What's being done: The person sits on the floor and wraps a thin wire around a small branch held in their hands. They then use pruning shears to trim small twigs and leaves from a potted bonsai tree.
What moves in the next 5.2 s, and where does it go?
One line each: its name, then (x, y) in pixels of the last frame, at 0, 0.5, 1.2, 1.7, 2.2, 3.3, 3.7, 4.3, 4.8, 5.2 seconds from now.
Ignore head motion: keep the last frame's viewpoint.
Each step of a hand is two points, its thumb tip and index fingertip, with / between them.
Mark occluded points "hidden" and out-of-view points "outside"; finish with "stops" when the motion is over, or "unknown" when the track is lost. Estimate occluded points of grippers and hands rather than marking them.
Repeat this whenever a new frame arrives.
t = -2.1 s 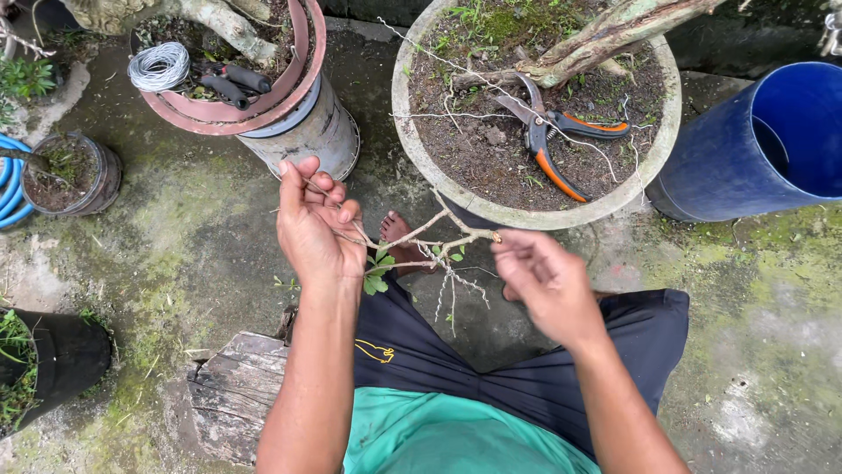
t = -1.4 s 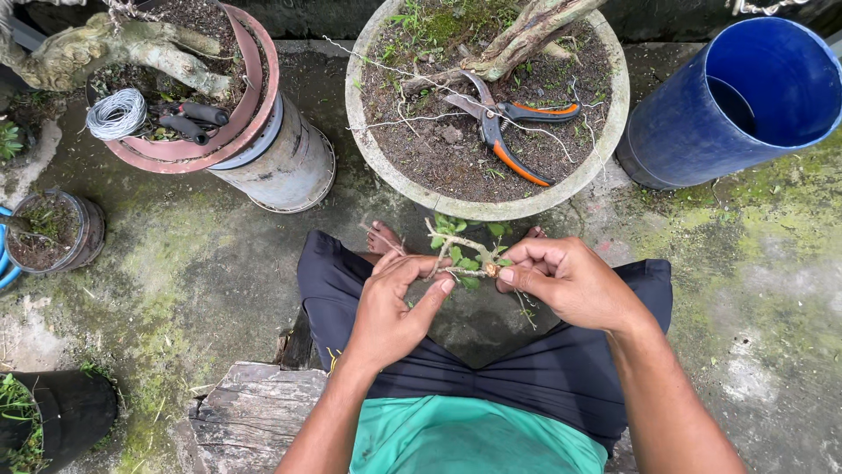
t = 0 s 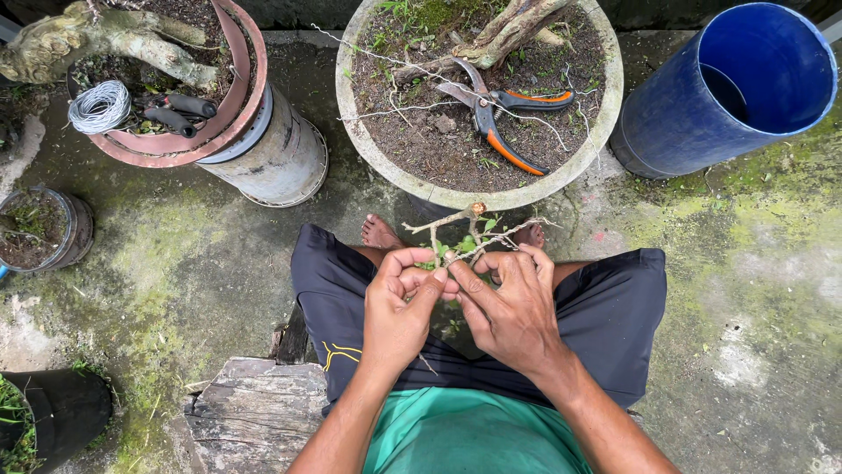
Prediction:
small leafy branch: (450, 246) (454, 256) (448, 260) (459, 266) (452, 268) (450, 259) (445, 257) (456, 268) (454, 276) (444, 265)
thin silver wire: (493, 240) (501, 246) (482, 260) (468, 270) (456, 281) (462, 266) (462, 261) (466, 276) (469, 279) (463, 288)
left hand: (447, 272)/(440, 257) (447, 276)/(444, 262) (464, 288)/(458, 274) (460, 280)/(455, 261) (455, 272)/(447, 279) (450, 271)/(455, 260) (447, 262)/(451, 257) (450, 281)/(454, 270) (460, 279)/(466, 261) (459, 292)/(460, 297)
right hand: (458, 286)/(451, 262) (465, 291)/(468, 264) (468, 275)/(469, 275) (482, 275)/(478, 254) (474, 280)/(470, 281) (463, 270)/(471, 270) (485, 271)/(493, 249) (483, 278)/(488, 268) (482, 278)/(489, 283) (477, 278)/(484, 287)

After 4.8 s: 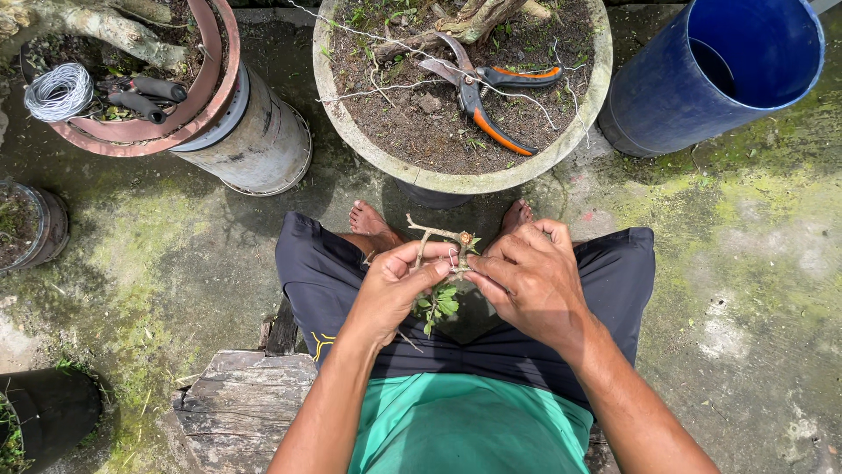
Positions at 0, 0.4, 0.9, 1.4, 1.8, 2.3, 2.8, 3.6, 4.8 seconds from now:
small leafy branch: (441, 263) (430, 253) (439, 262) (444, 262) (439, 265) (434, 265) (442, 237) (457, 243) (455, 247)
thin silver wire: (455, 266) (450, 275) (450, 274) (453, 269) (449, 267) (450, 271) (491, 219) (494, 281) (499, 296)
left hand: (447, 266)/(452, 248) (447, 279)/(447, 284) (430, 273)/(432, 259) (439, 284)/(439, 272) (448, 265)/(453, 255) (451, 280)/(456, 269) (447, 258)/(454, 240) (424, 237)/(437, 226) (451, 276)/(458, 269)
right hand: (468, 265)/(476, 270) (463, 265)/(471, 273) (468, 269)/(468, 271) (472, 266)/(475, 264) (464, 270)/(469, 270) (464, 268)/(469, 267) (458, 261)/(459, 250) (464, 275)/(466, 262) (492, 276)/(491, 272)

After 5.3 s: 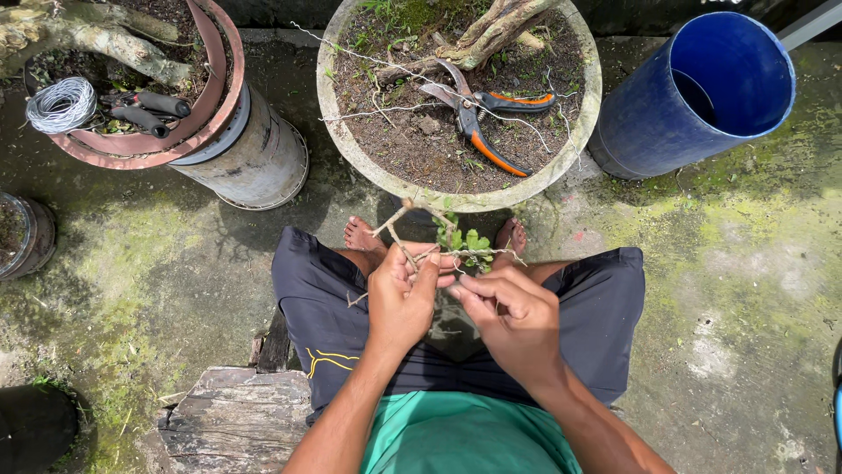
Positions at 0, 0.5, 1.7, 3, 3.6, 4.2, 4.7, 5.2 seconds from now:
small leafy branch: (434, 246) (443, 251) (426, 243) (431, 255) (451, 252) (452, 250) (439, 250) (418, 252)
thin silver wire: (467, 263) (467, 275) (452, 276) (456, 308) (464, 319) (462, 305) (466, 298) (457, 285)
left hand: (437, 258)/(438, 250) (434, 259)/(440, 253) (417, 242)/(418, 238) (446, 265)/(423, 257) (469, 296)/(444, 273) (462, 284)/(440, 270) (453, 274)/(428, 257) (446, 262)/(443, 251)
right hand: (453, 290)/(457, 280) (472, 294)/(473, 279) (446, 312)/(435, 305) (479, 281)/(479, 269) (478, 300)/(480, 298) (480, 296)/(474, 283) (485, 288)/(476, 281) (487, 283)/(489, 278)

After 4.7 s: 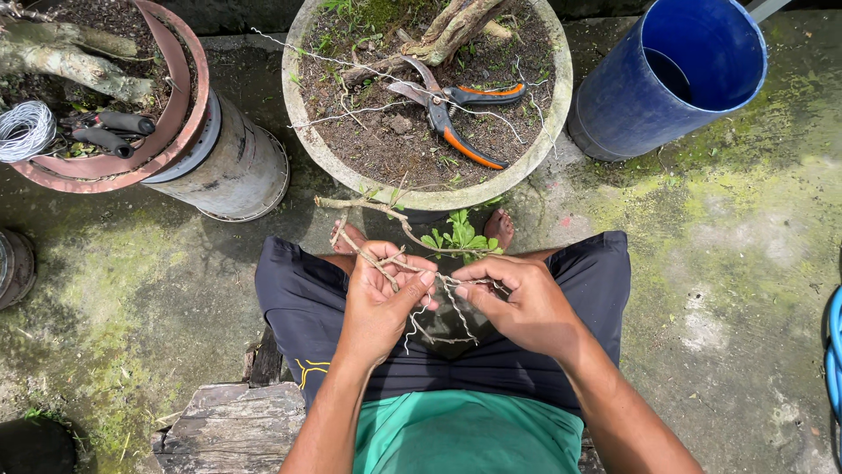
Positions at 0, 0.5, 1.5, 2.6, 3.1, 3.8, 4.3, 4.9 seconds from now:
small leafy branch: (414, 250) (396, 252) (397, 257) (438, 266) (438, 274) (438, 278) (438, 291) (435, 286)
thin silver wire: (445, 296) (436, 284) (437, 291) (449, 300) (454, 315) stops
left hand: (430, 273)/(405, 258) (425, 261)/(421, 250) (428, 263)/(423, 253) (438, 297)/(448, 270) (456, 312)/(460, 269) (446, 299)/(449, 266) (439, 302)/(439, 307) (440, 285)/(450, 290)
right hand: (463, 286)/(453, 279) (463, 281)/(465, 275) (455, 283)/(443, 278) (462, 299)/(451, 308) (466, 310)/(457, 320) (466, 299)/(460, 297) (463, 290)/(453, 290) (446, 293)/(446, 291)

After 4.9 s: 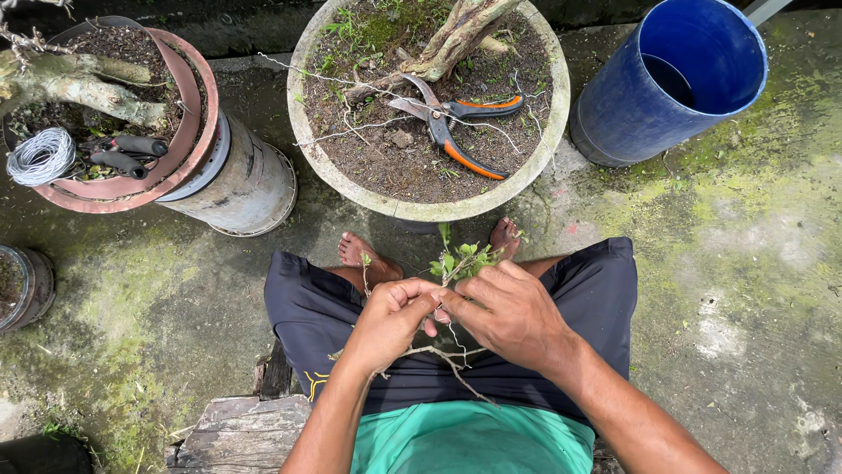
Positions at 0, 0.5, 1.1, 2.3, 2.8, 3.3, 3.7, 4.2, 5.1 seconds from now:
small leafy branch: (437, 296) (434, 290) (420, 288) (431, 284) (424, 284) (427, 311) (431, 304) (434, 294) (410, 283)
thin silver wire: (451, 327) (450, 316) (425, 327) (454, 308) (451, 306) (445, 303) (444, 317) (447, 322) (460, 306)
left hand: (442, 295)/(452, 300) (445, 299)/(450, 296) (436, 283)/(431, 304) (444, 295)/(443, 288) (441, 291)/(436, 287) (442, 292)/(447, 286) (440, 295)/(443, 297) (434, 320)/(443, 305) (452, 309)/(455, 302)
right hand: (447, 303)/(447, 301) (449, 299)/(454, 294) (463, 303)/(452, 294) (458, 300)/(456, 303) (482, 280)/(473, 309) (480, 289)/(472, 283) (456, 305)/(458, 299) (457, 300)/(459, 317) (475, 299)/(488, 317)

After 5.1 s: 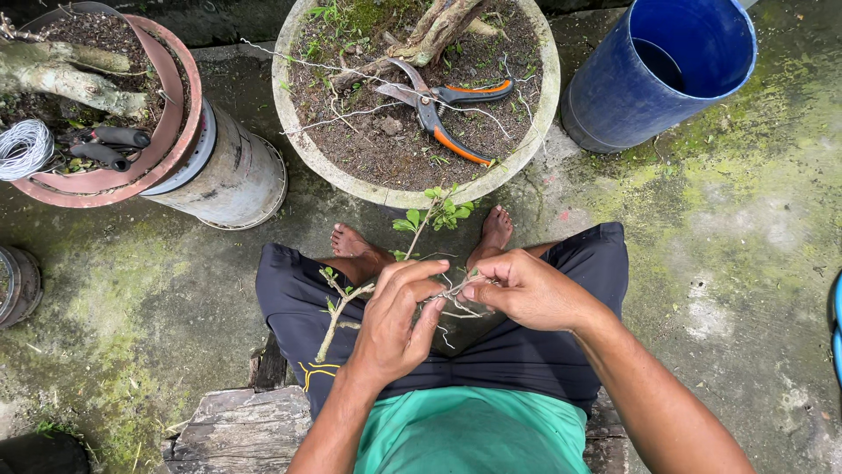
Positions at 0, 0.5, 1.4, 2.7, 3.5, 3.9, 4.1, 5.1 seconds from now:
small leafy branch: (399, 273) (424, 276) (420, 283) (408, 277) (409, 282) (421, 295) (434, 304) (402, 301)
thin silver wire: (450, 295) (444, 290) (442, 298) (449, 303) (449, 315) (446, 313) (454, 317) (447, 317)
left hand: (442, 298)/(444, 291) (438, 288)/(432, 283) (446, 297)/(444, 309) (451, 307)/(447, 314) (445, 316)/(449, 323) (449, 318)/(440, 338) (454, 330)/(452, 338) (441, 333)/(440, 347)
right hand: (466, 288)/(479, 306) (464, 275)/(452, 269) (473, 289)/(483, 289) (494, 309)/(503, 317) (489, 319)/(511, 323) (487, 302)/(510, 311) (495, 306)/(508, 308) (496, 301)/(483, 261)

